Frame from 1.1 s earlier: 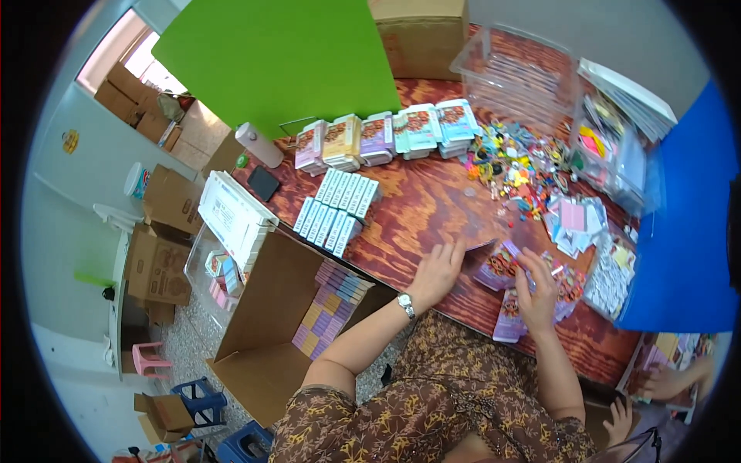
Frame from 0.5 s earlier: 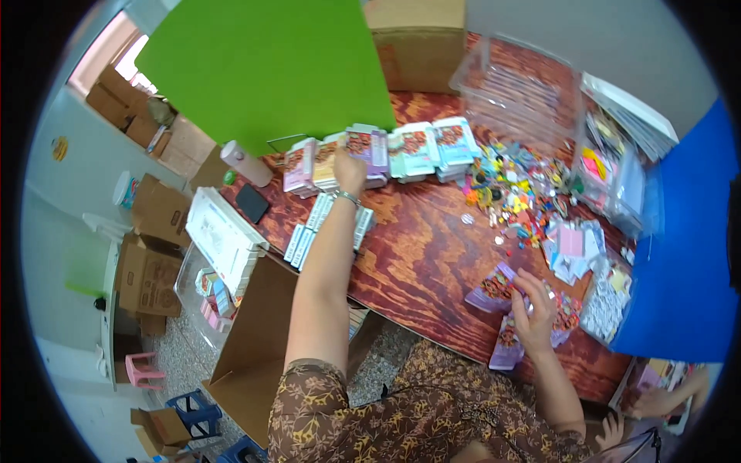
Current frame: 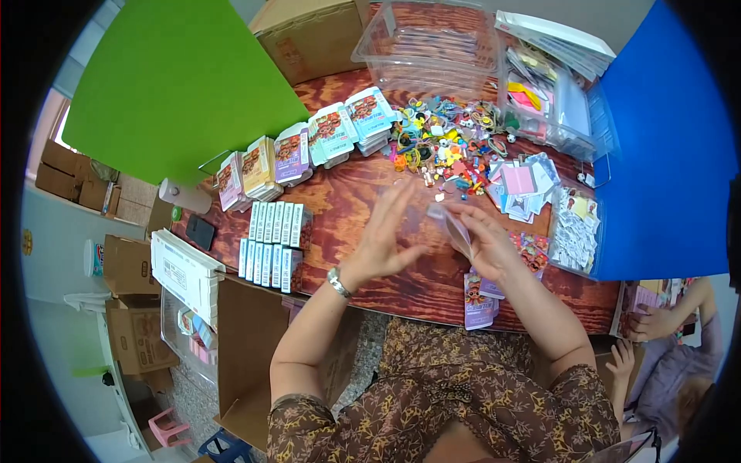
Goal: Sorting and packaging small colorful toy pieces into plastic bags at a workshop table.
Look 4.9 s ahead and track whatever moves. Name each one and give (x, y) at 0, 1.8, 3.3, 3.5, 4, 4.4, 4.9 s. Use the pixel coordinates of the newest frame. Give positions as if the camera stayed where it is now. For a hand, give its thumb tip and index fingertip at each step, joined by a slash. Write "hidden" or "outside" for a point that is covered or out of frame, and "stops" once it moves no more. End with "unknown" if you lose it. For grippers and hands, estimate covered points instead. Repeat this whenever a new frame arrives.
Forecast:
purple printed carton: (453, 230) (430, 237) (434, 233) (433, 236) (441, 242) (443, 241) (435, 234)
pink card: (518, 179) (518, 168) (434, 235) (431, 237) (435, 241) (437, 240) (433, 235)
left hand: (421, 239)/(409, 182) (450, 251)/(426, 225) (441, 250)/(417, 221) (444, 253)/(417, 221) (444, 261)/(423, 226) (445, 259)/(422, 225) (443, 252)/(417, 223)
right hand: (466, 212)/(453, 205) (524, 170)/(524, 160) (457, 195)/(451, 181) (435, 150)/(436, 135) (431, 139)/(426, 136) (418, 155)/(425, 150) (455, 153)/(451, 143)

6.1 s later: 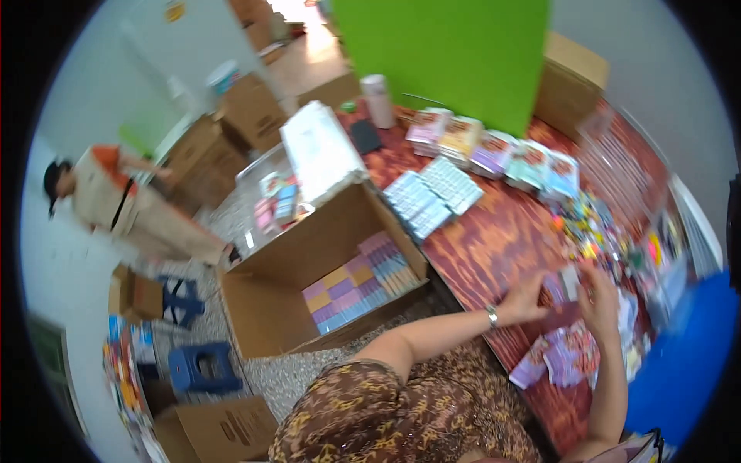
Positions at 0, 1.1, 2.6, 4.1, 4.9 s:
purple printed carton: (559, 288) (529, 284) (529, 285) (531, 285) (542, 296)
left hand: (549, 308)/(551, 272) (531, 306)/(534, 267) (529, 303)/(534, 268) (532, 306)/(535, 269) (538, 311)/(546, 276)
right hand: (584, 287)/(584, 265) (628, 361)/(630, 354) (600, 374)/(604, 371) (605, 371)/(611, 366) (558, 304)/(562, 287)

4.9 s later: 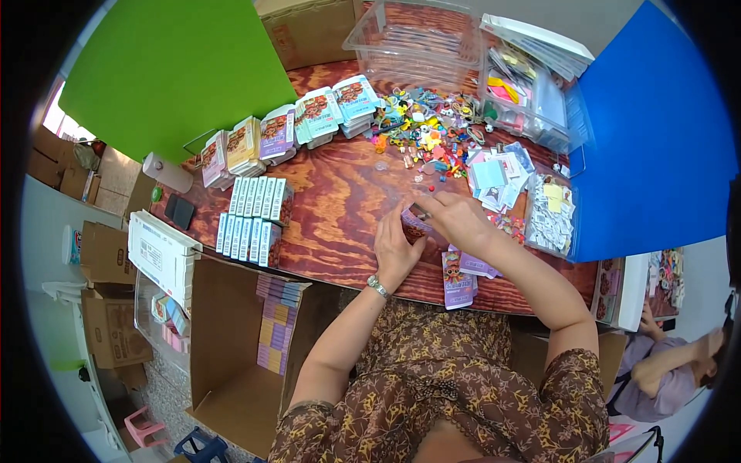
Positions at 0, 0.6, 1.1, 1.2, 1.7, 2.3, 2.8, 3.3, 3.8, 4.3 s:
purple printed carton: (415, 221) (402, 222) (403, 231) (403, 231) (397, 232) (395, 232) (397, 232) (351, 232) (282, 241) (280, 245)
purple printed carton: (478, 259) (478, 259) (478, 259) (478, 259) (478, 259) (478, 259) (478, 259) (478, 259) (476, 247) (453, 226)
left hand: (424, 235)/(402, 202) (420, 241)/(379, 209) (391, 242)/(390, 226) (390, 240)/(391, 227) (390, 240)/(389, 227) (392, 239)/(384, 223) (391, 240)/(394, 231) (341, 237)/(347, 223) (276, 238)/(279, 219) (414, 266)/(384, 209)
right hand: (433, 218)/(422, 202) (428, 234)/(423, 221) (422, 238)/(412, 228) (418, 233)/(408, 223) (411, 236)/(406, 227) (410, 238)/(402, 233) (426, 245)/(408, 226) (453, 225)/(441, 203) (483, 241)/(473, 200) (460, 216)/(452, 193)

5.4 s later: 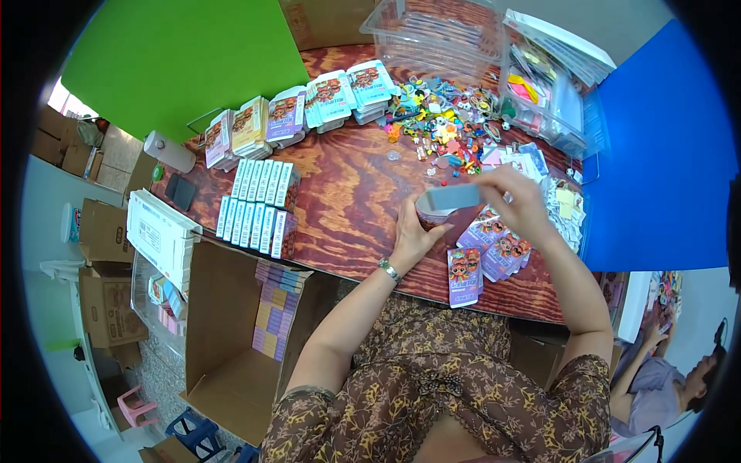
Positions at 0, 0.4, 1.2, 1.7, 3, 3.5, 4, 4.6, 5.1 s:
light blue card: (454, 197) (442, 202) (424, 211) hidden (412, 210) (414, 211) (416, 210) (424, 210) (431, 209)
small pale yellow slip: hidden hidden hidden hidden hidden hidden (569, 212) (435, 205) hidden
right hand: (489, 188)/(483, 177) (451, 220)/(436, 207) (450, 165)/(448, 159) (436, 207)/(435, 196) (550, 228)/(552, 219) (543, 234)/(545, 225) (559, 216)/(558, 213) (444, 214)/(441, 197) (451, 225)/(449, 213)

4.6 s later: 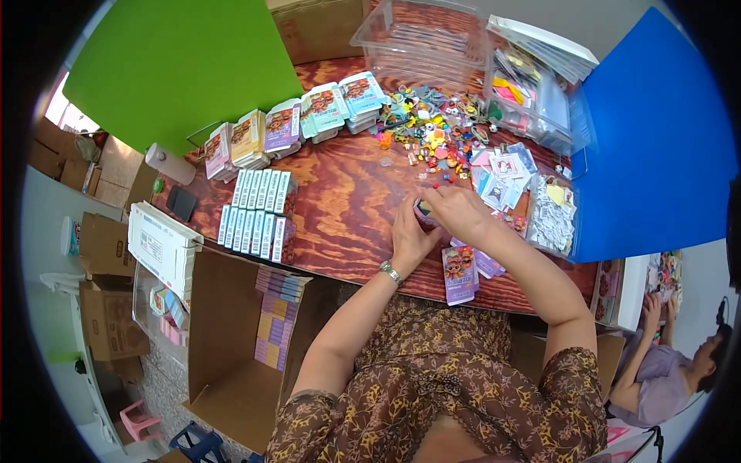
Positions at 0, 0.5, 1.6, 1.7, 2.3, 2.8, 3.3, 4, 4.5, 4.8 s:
purple printed carton: (425, 213) (420, 213) (412, 214) (411, 215) (415, 218) (407, 220) (301, 230) (292, 230) (294, 239) (294, 239)
purple printed carton: (460, 275) (460, 275) (460, 275) (460, 275) (460, 275) (460, 275) (460, 275) (444, 265) (424, 232) (422, 221)
left hand: (441, 228)/(417, 194) (436, 231)/(403, 196) (413, 223)/(411, 211) (412, 223)/(404, 207) (412, 224)/(406, 206) (411, 225)/(410, 211) (298, 228)/(299, 211) (311, 225)/(301, 201) (441, 254)/(412, 210) (433, 235)/(412, 200)
right hand: (434, 214)/(431, 198) (442, 224)/(439, 213) (427, 220)/(423, 212) (425, 218)/(421, 210) (426, 229)/(417, 216) (433, 231)/(418, 209) (455, 230)/(443, 205) (450, 245)/(445, 233) (453, 202)/(446, 188) (507, 178)/(506, 147)

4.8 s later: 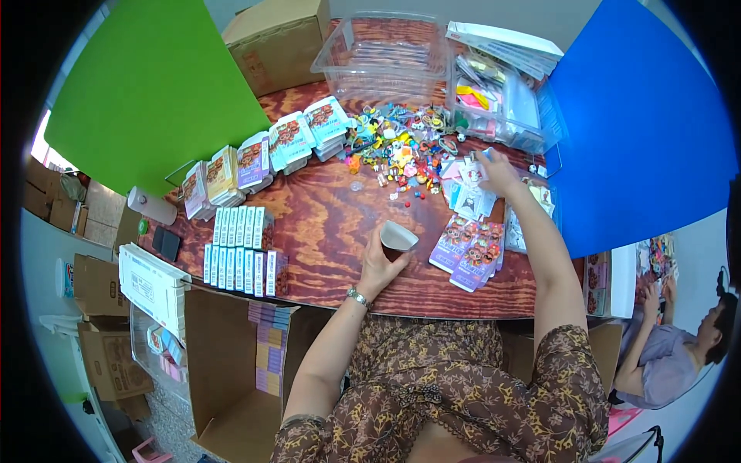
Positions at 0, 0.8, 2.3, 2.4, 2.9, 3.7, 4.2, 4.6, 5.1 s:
purple printed carton: (397, 241) (403, 232) (400, 227) (394, 230) (394, 232) (386, 232) (385, 232) (387, 232) (394, 234)
white illustrated card: (475, 169) (410, 225) (404, 223) hidden hidden hidden hidden hidden hidden
thin red toy piece: hidden hidden hidden hidden (408, 219) (400, 234) (398, 232) (391, 236) (394, 237)
right hand: (481, 185)/(476, 153) (445, 219)/(433, 213) (423, 159)/(415, 148) (428, 154)/(421, 143) (425, 214)/(421, 208) (385, 183)/(386, 174) (400, 201)/(399, 187) (421, 222)/(415, 207) (529, 204)/(536, 196)

